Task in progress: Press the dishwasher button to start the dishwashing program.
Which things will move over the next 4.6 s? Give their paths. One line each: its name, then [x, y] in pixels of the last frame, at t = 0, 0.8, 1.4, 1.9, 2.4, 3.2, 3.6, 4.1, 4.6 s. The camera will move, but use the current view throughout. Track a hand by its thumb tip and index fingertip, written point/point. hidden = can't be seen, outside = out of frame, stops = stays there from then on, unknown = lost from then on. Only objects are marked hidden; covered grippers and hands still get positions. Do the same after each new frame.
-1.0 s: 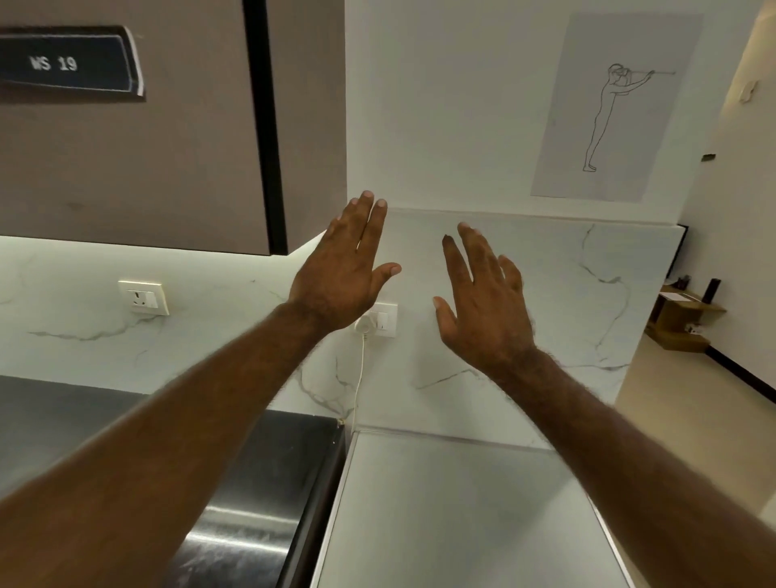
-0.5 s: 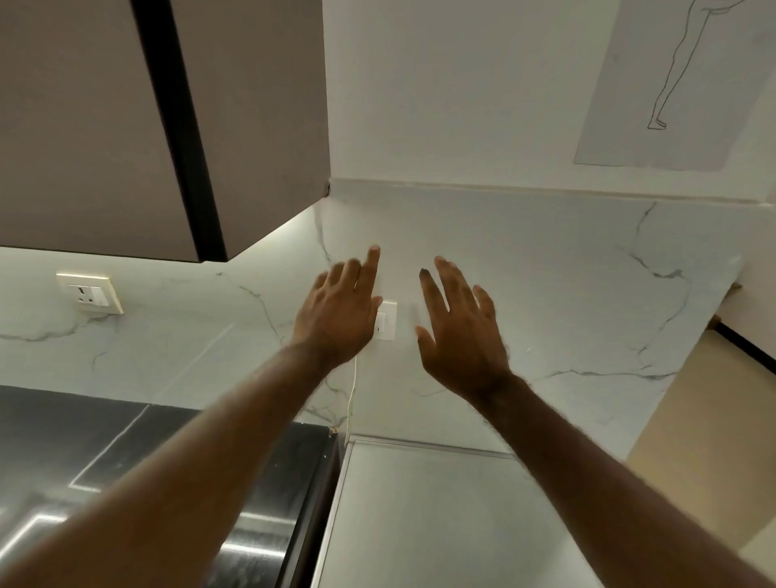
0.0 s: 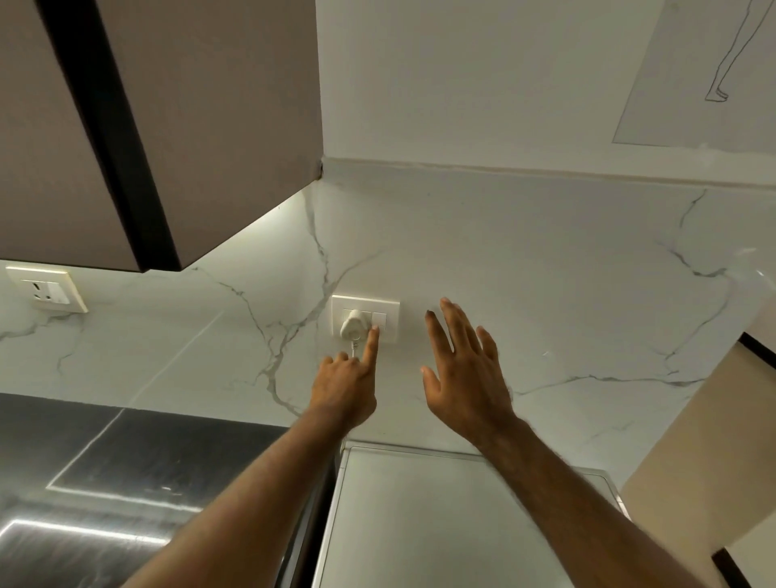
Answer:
left hand: [358, 381]/[374, 320] [371, 347]/[363, 289] [375, 316]/[329, 235] [360, 329]/[309, 223] [468, 504]/[359, 302] unknown
right hand: [424, 373]/[433, 314] [428, 369]/[437, 308] [427, 347]/[450, 266] [449, 375]/[484, 269] [633, 566]/[724, 391] unknown

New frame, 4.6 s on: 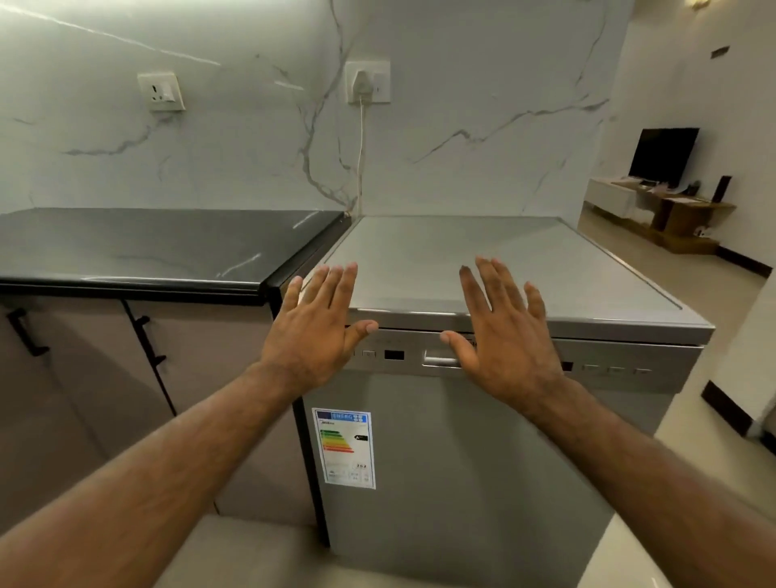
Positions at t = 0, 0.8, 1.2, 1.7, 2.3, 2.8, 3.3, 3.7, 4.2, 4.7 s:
left hand: [371, 319]/[347, 264] [346, 342]/[329, 297] [322, 375]/[299, 332] [353, 403]/[327, 357] [354, 407]/[328, 360] [355, 413]/[329, 364] [358, 414]/[333, 365] [398, 420]/[391, 371] [400, 421]/[392, 370] [396, 408]/[386, 358]
right hand: [443, 331]/[467, 263] [453, 354]/[482, 305] [459, 349]/[481, 308] [463, 347]/[482, 305] [464, 348]/[482, 304] [463, 347]/[482, 304] [457, 347]/[481, 304] stops

